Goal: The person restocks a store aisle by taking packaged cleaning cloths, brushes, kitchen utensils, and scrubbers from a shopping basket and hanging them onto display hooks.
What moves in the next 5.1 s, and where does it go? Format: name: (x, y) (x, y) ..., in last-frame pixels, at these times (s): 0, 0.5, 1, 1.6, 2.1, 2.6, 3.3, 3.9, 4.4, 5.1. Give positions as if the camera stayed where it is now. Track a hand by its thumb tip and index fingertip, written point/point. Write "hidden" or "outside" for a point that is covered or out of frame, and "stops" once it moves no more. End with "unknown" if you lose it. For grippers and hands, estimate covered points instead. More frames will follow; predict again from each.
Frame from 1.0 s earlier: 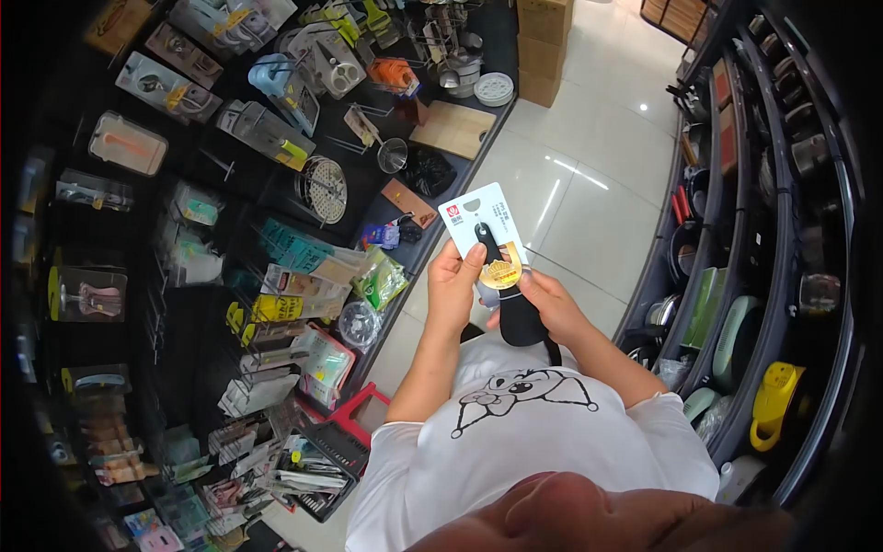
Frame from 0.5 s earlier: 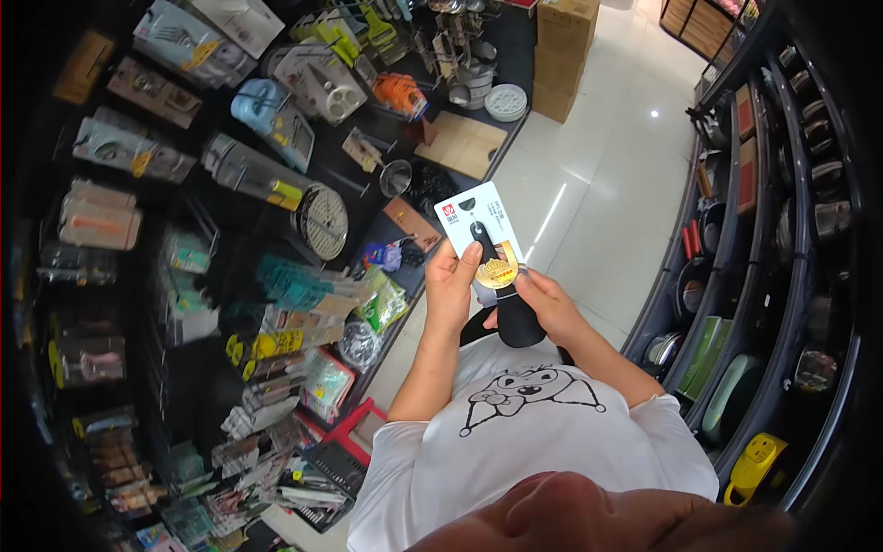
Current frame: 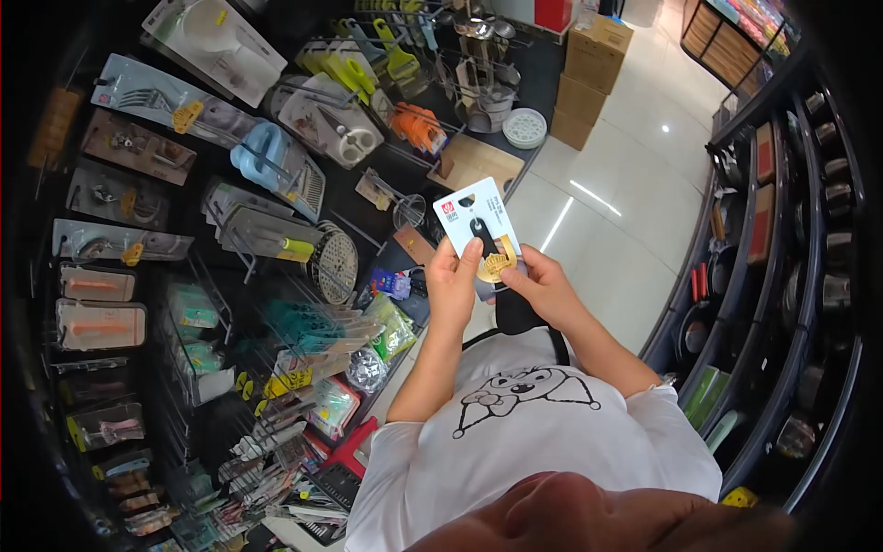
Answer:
carded black rice paddle: (494, 259) (423, 153) outside outside outside outside outside outside stops
left hand: (476, 243)/(480, 233) (400, 193)/(400, 183) (438, 133)/(446, 127) (422, 172)/(428, 165) (409, 201)/(414, 192) (409, 210)/(416, 202) (420, 198)/(428, 191) (429, 195)/(435, 188) (438, 187)/(442, 180) (473, 179)/(476, 175)
right hand: (502, 269)/(492, 259) (432, 187)/(421, 184) outside outside outside (332, 6)/(323, 16) (337, 4)/(328, 15) (304, 9)/(303, 14) (319, 10)/(311, 7) (502, 161)/(489, 154)

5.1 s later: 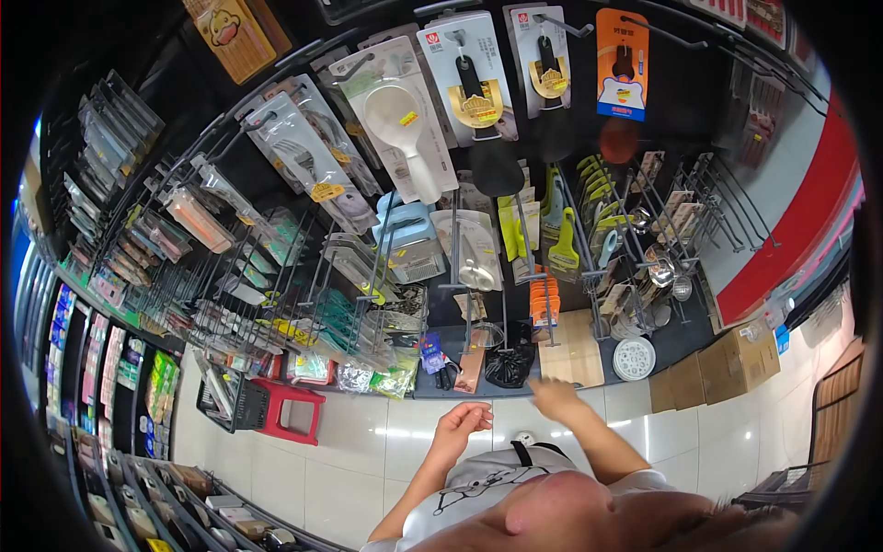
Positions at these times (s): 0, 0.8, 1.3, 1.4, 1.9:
left hand: (478, 410)/(487, 408) (319, 500)/(326, 497) (275, 474)/(281, 471) (265, 464)/(271, 460) (219, 449)/(223, 446)
right hand: (536, 405)/(537, 389) (439, 452)/(442, 447) (457, 464)/(460, 470) (429, 448)/(432, 453) (311, 402)/(315, 404)

